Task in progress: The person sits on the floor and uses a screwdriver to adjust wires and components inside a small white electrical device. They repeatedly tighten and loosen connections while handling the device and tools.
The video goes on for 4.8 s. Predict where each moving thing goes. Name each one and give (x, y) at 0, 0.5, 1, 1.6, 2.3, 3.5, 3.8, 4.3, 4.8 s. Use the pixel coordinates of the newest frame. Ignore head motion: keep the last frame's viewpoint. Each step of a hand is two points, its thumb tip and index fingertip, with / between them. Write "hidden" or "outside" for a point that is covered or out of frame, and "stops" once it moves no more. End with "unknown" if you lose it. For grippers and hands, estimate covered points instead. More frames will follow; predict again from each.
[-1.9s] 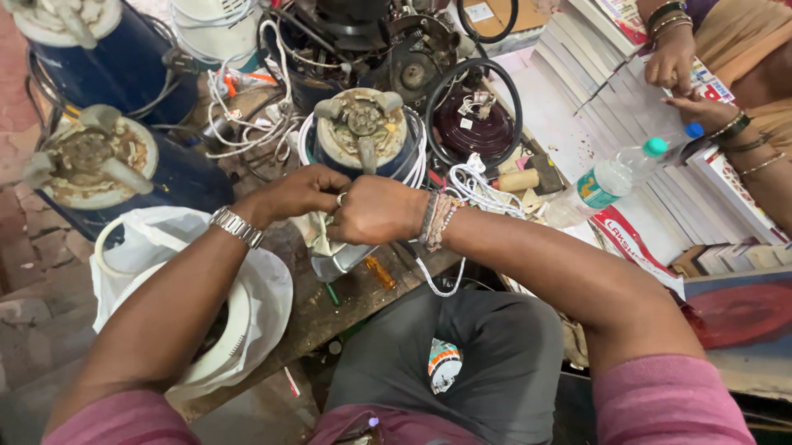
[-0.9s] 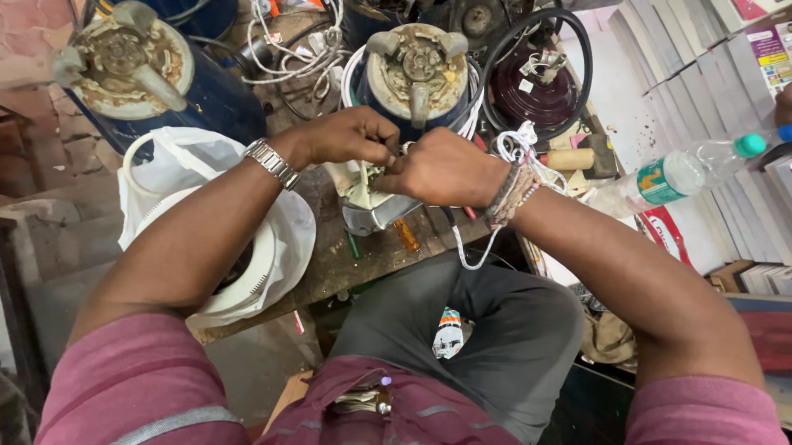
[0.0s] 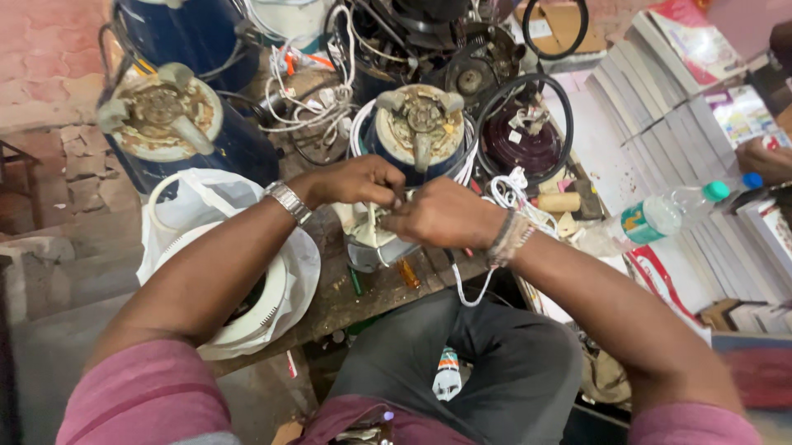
green-handled screwdriver: (355, 282) (355, 282) (355, 282) (410, 335) hidden hidden (382, 268) (375, 260) (375, 260)
left hand: (390, 204)/(393, 208) (393, 206)/(393, 209) (391, 209)/(393, 211) (394, 207)/(394, 209) (400, 215)/(400, 217) (400, 206)/(397, 210) (401, 217)/(399, 220) (394, 210)/(391, 212) (388, 213)/(388, 217)
right hand: (401, 229)/(392, 223) (418, 267)/(422, 262) (356, 307)/(364, 286) (402, 344)/(400, 315) (405, 259)/(409, 246) (376, 256)/(384, 257) (369, 288)/(385, 239) (501, 266)/(505, 261) (557, 206)/(558, 175)

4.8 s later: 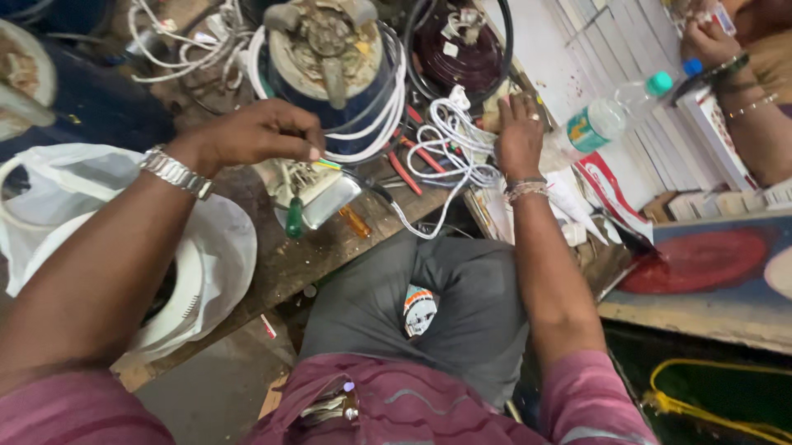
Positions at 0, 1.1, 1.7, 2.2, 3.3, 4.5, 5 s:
small beige bottle with red cap: (491, 121) (414, 196) (407, 194) (410, 191) (484, 118) stops
left hand: (314, 157)/(316, 161) (321, 157)/(322, 159) (324, 157)/(324, 161) (324, 158)/(321, 162) (315, 162)/(316, 165) (332, 133)/(320, 158) (332, 121)/(326, 157)
right hand: (502, 120)/(500, 84) (413, 207)/(423, 184) (407, 204)/(415, 182) (408, 203)/(419, 180) (494, 117)/(497, 90) (347, 172)/(349, 154) (358, 148)/(358, 145)

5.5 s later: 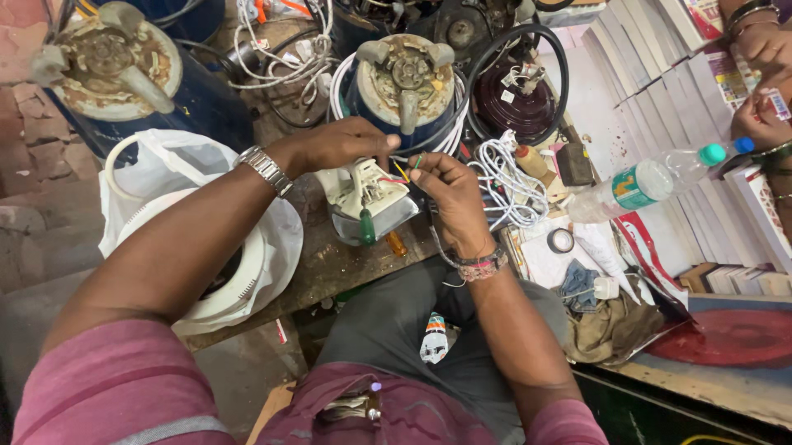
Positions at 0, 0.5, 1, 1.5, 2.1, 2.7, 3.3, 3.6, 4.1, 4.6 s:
right hand: (412, 173)/(411, 164) (410, 200)/(395, 193) (394, 195)/(388, 185) (395, 196)/(394, 176) (412, 175)/(414, 157) (399, 167)/(397, 160) (400, 162)/(397, 160) (396, 161)/(393, 160) (400, 181)/(403, 178) (397, 200)/(388, 184)

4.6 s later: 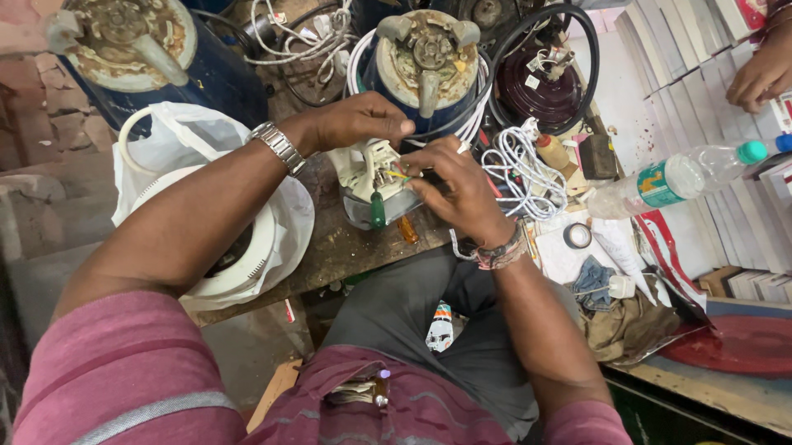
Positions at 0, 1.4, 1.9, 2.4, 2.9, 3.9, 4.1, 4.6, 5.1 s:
orange-handled screwdriver: (407, 229) (407, 229) (407, 229) (407, 229) (407, 229) (443, 192) (511, 180) (491, 188) (476, 178)
white braided power cord: (523, 176) (524, 177) (525, 177) (527, 177) (510, 166) stops
left hand: (410, 131)/(389, 153) (414, 133)/(392, 156) (413, 133)/(392, 155) (411, 136)/(418, 152) (407, 133)/(391, 158) stops
right hand: (412, 185)/(404, 168) (399, 186)/(403, 172) (406, 184)/(408, 173) (408, 180)/(416, 185) (451, 179)/(451, 164) (453, 208)/(463, 185) (523, 181)/(534, 164) (485, 195)/(515, 158) (466, 189)/(487, 154)

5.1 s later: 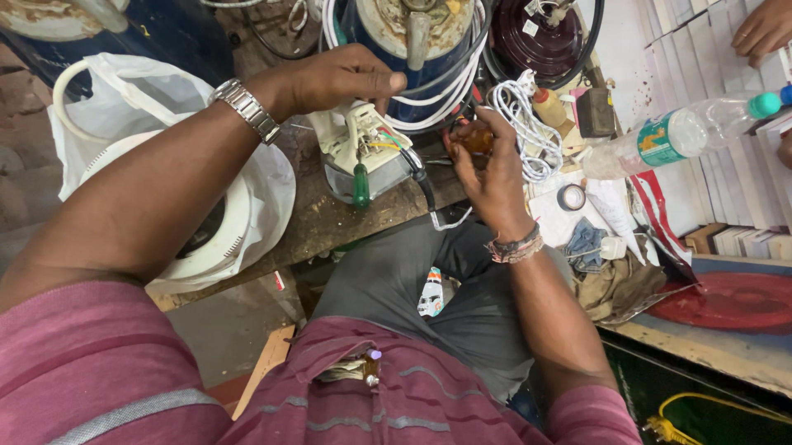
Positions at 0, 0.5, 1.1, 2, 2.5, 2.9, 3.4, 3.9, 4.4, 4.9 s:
orange-handled screwdriver: (470, 137) (474, 137) (476, 141) (465, 141) (569, 126) (597, 132) (480, 136) (495, 151) (484, 149) (469, 135)
white electric iron: (360, 151) (360, 149) (358, 149) (358, 148) (360, 149) (359, 148) (358, 144) (354, 132) stops
left hand: (400, 88)/(378, 120) (397, 88)/(377, 118) (396, 86)/(376, 117) (394, 83)/(374, 116) (393, 86)/(373, 119) (398, 84)/(377, 116) (406, 88)/(360, 105) stops
right hand: (458, 149)/(482, 110) (462, 148)/(483, 111) (464, 150)/(484, 114) (451, 155)/(468, 118) (552, 129)/(622, 89) (589, 154)/(719, 106) (467, 149)/(544, 79) (487, 164)/(567, 131) (477, 162)/(550, 124) (460, 153)/(522, 108)

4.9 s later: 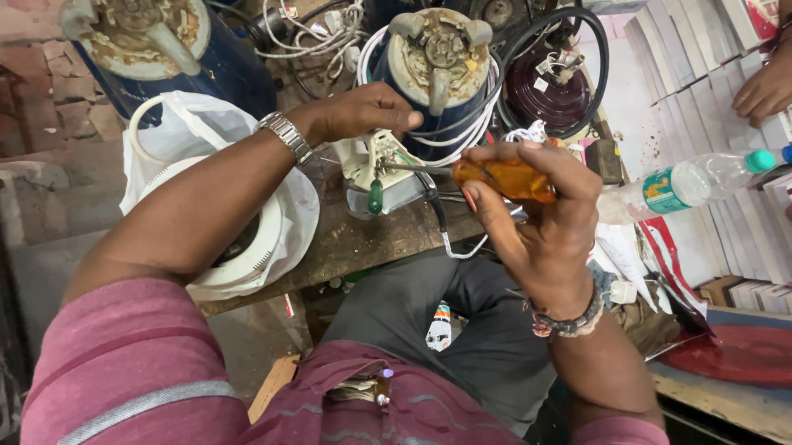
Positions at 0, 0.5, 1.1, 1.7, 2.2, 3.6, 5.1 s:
orange-handled screwdriver: (481, 174) (450, 106) (492, 113) (484, 159) (488, 159) (561, 102) (440, 206)
left hand: (419, 121)/(389, 143) (416, 124)/(401, 145) (418, 121)/(393, 146) (418, 120)/(392, 146) (419, 118)/(395, 145) (421, 132)/(415, 140) (418, 138)/(413, 147)
right hand: (473, 190)/(527, 153) (428, 128)/(462, 57) (482, 128)/(534, 58) (477, 172)/(532, 122) (482, 169)/(541, 121) (556, 103)/(645, 58) (448, 216)/(447, 193)

